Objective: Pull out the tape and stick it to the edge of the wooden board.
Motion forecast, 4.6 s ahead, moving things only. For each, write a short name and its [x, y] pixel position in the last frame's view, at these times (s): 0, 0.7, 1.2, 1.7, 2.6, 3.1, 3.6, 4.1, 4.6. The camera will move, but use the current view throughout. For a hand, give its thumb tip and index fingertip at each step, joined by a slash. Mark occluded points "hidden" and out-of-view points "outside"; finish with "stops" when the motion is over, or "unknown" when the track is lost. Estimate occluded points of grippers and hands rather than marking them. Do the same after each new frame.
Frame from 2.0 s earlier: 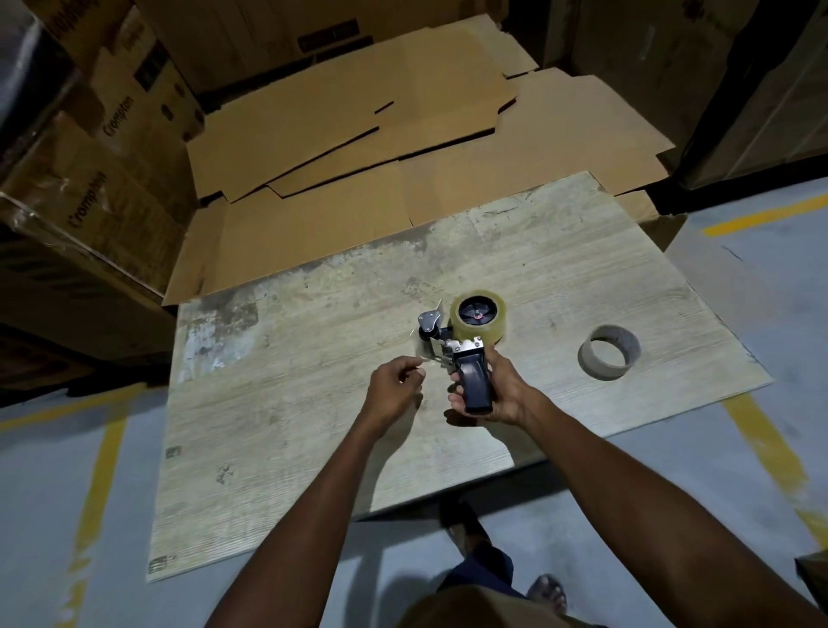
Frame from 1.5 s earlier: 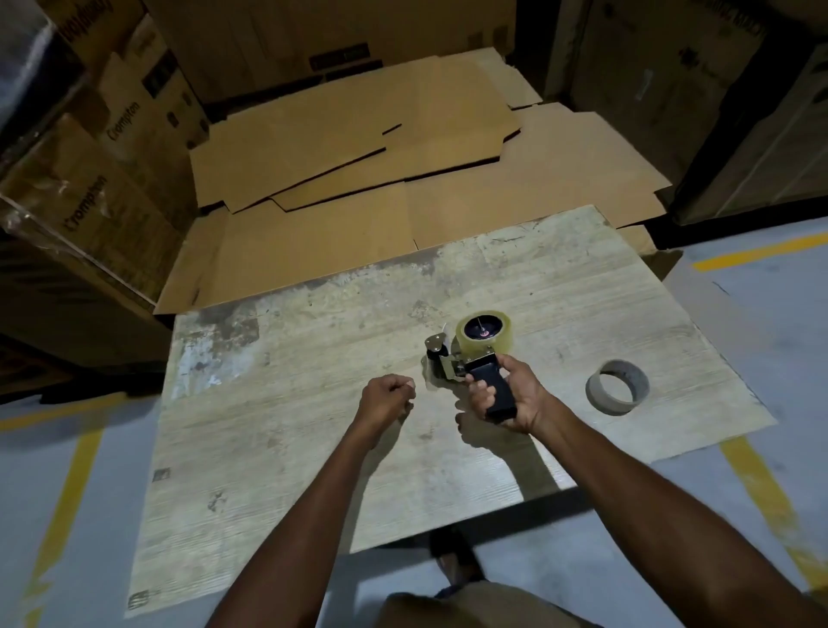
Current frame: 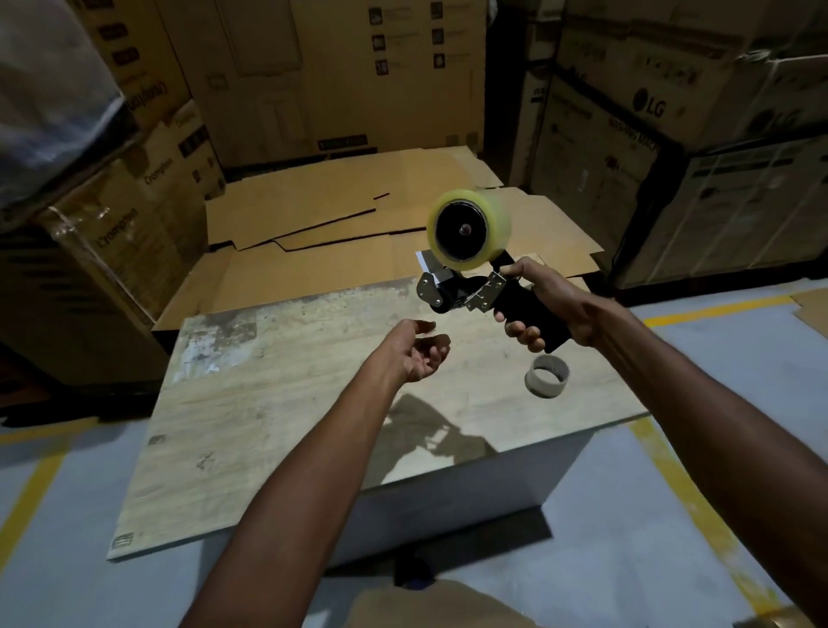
tape gun with clear tape roll: [476, 265] [499, 390] [485, 500] [472, 510] [468, 502] [458, 497] [453, 506] [453, 496] [457, 507]
left hand: [436, 331]/[446, 344] [431, 379]/[424, 387] [437, 448]/[424, 456] [434, 448]/[416, 451] [405, 488]/[425, 446] [400, 485]/[423, 445] stops
right hand: [501, 270]/[503, 320] [518, 409]/[508, 457] [487, 531]/[467, 557] [463, 538]/[453, 539] [465, 525]/[445, 553] [456, 526]/[456, 562] [451, 536]/[453, 578] [450, 528]/[450, 569] [458, 540]/[461, 582]

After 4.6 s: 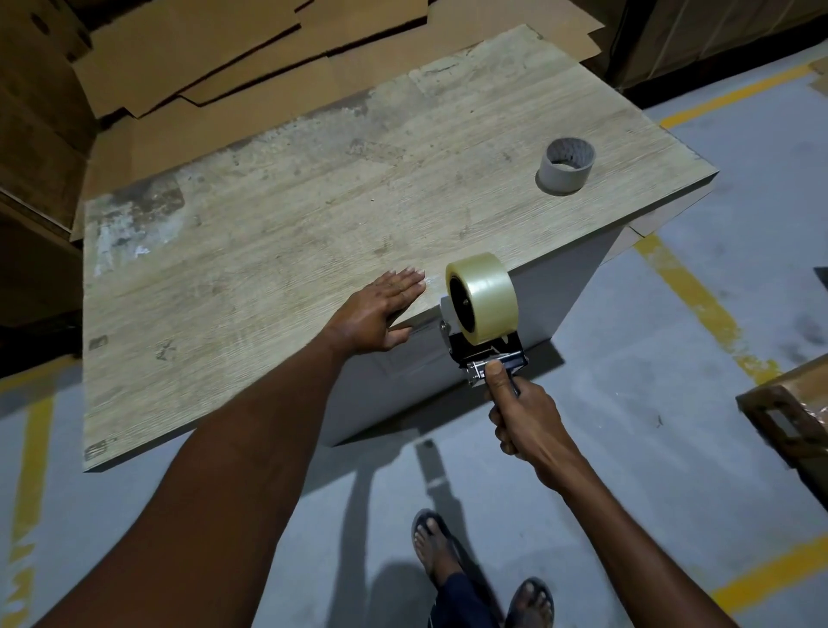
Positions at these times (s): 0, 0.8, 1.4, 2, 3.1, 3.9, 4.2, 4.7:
tape gun with clear tape roll: [483, 328] [465, 314] [488, 347] [467, 332] [477, 336] [528, 378] [576, 360] [562, 288]
left hand: [409, 328]/[419, 279] [411, 327]/[422, 278] [411, 328]/[421, 278] [409, 328]/[421, 279] [403, 332]/[421, 277] [404, 335]/[421, 275] [405, 343]/[420, 274] [396, 365]/[411, 303]
right hand: [490, 360]/[500, 403] [464, 341]/[470, 389] [496, 385]/[500, 426] [463, 355]/[454, 397] [474, 353]/[450, 392] [527, 398]/[510, 436] [590, 378]/[546, 418] [601, 300]/[536, 352]

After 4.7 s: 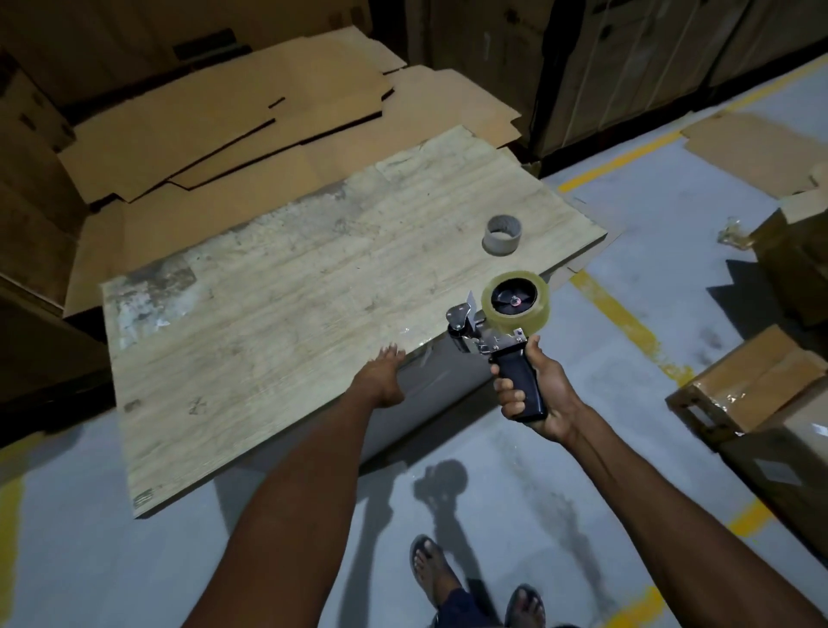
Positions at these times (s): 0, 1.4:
tape gun with clear tape roll: [506, 329] [414, 238]
left hand: [393, 396]/[400, 347] [356, 340]/[341, 329]
right hand: [531, 335]/[494, 373] [429, 237]/[407, 270]

